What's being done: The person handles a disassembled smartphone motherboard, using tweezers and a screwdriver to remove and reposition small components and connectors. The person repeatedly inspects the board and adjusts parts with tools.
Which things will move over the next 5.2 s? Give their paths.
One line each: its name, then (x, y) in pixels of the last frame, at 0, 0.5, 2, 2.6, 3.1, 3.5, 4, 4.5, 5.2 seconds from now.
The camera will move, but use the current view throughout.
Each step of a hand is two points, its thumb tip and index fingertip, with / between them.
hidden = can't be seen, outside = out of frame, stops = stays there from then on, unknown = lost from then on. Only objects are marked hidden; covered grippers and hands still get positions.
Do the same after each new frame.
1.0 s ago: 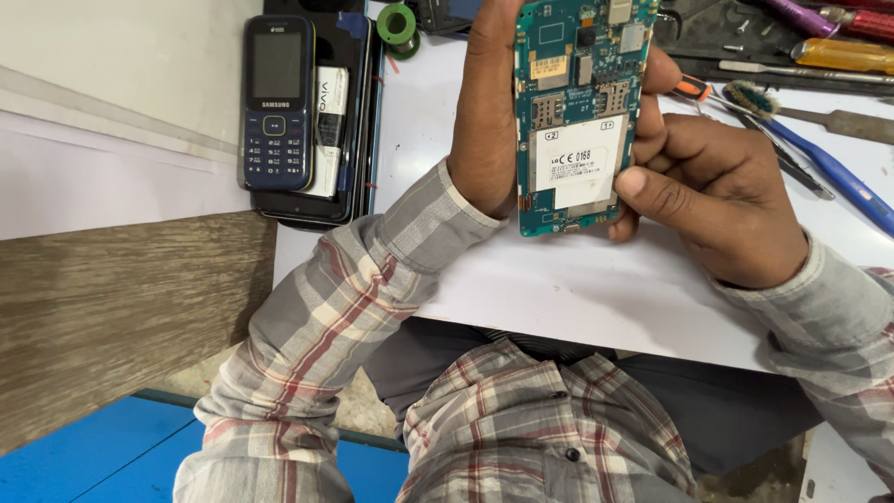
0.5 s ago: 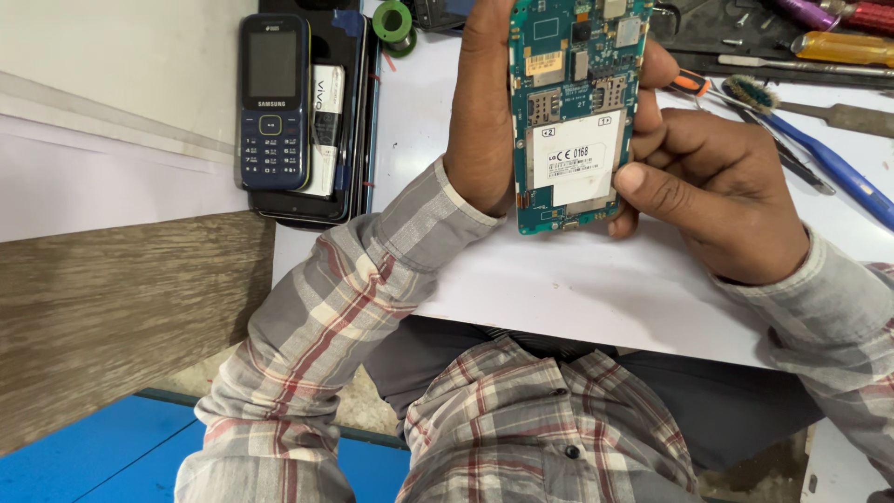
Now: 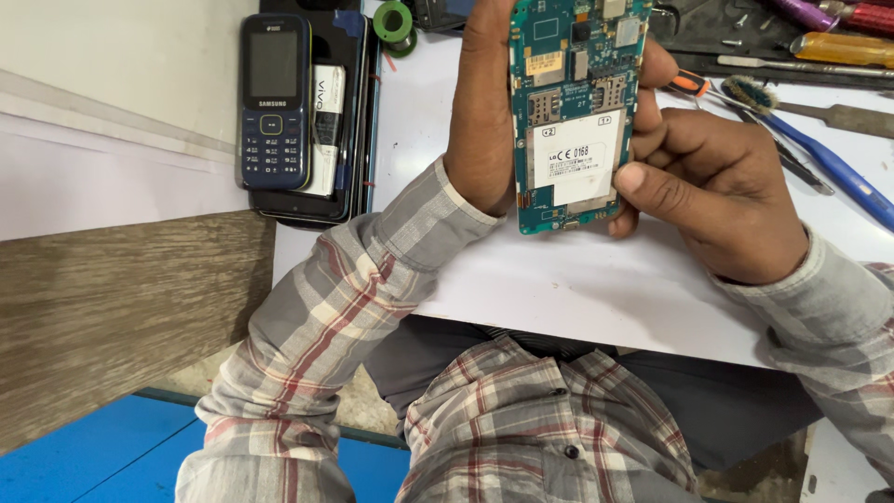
green smartphone motherboard with screen: (576, 105) (576, 105) (616, 92) (649, 20) (628, 51) (620, 73) (600, 66) (607, 49) (626, 80)
left hand: outside/(641, 66) outside/(644, 66) (584, 94)/(654, 34) (573, 30)/(589, 18) (636, 101)/(625, 34) (564, 101)/(651, 41) (539, 72)/(635, 23) (601, 82)/(605, 13) (588, 148)/(654, 27)
right hand: (631, 178)/(603, 166) (634, 177)/(609, 169) (675, 146)/(636, 151) (702, 97)/(685, 122) (631, 147)/(653, 138) (738, 88)/(706, 130) (700, 116)/(691, 128) (631, 174)/(654, 121) (652, 180)/(672, 132)

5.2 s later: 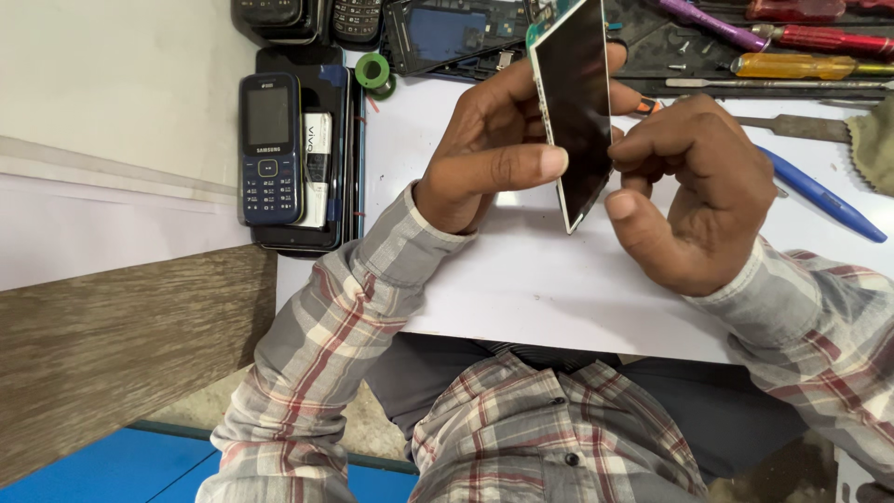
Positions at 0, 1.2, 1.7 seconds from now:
green smartphone motherboard with screen: (577, 109) (607, 59) (631, 70)
left hand: (547, 171)/(599, 61) (555, 80)/(552, 63) (568, 98)/(563, 78)
right hand: (612, 195)/(628, 151) (620, 138)/(623, 133) (631, 126)/(647, 122)

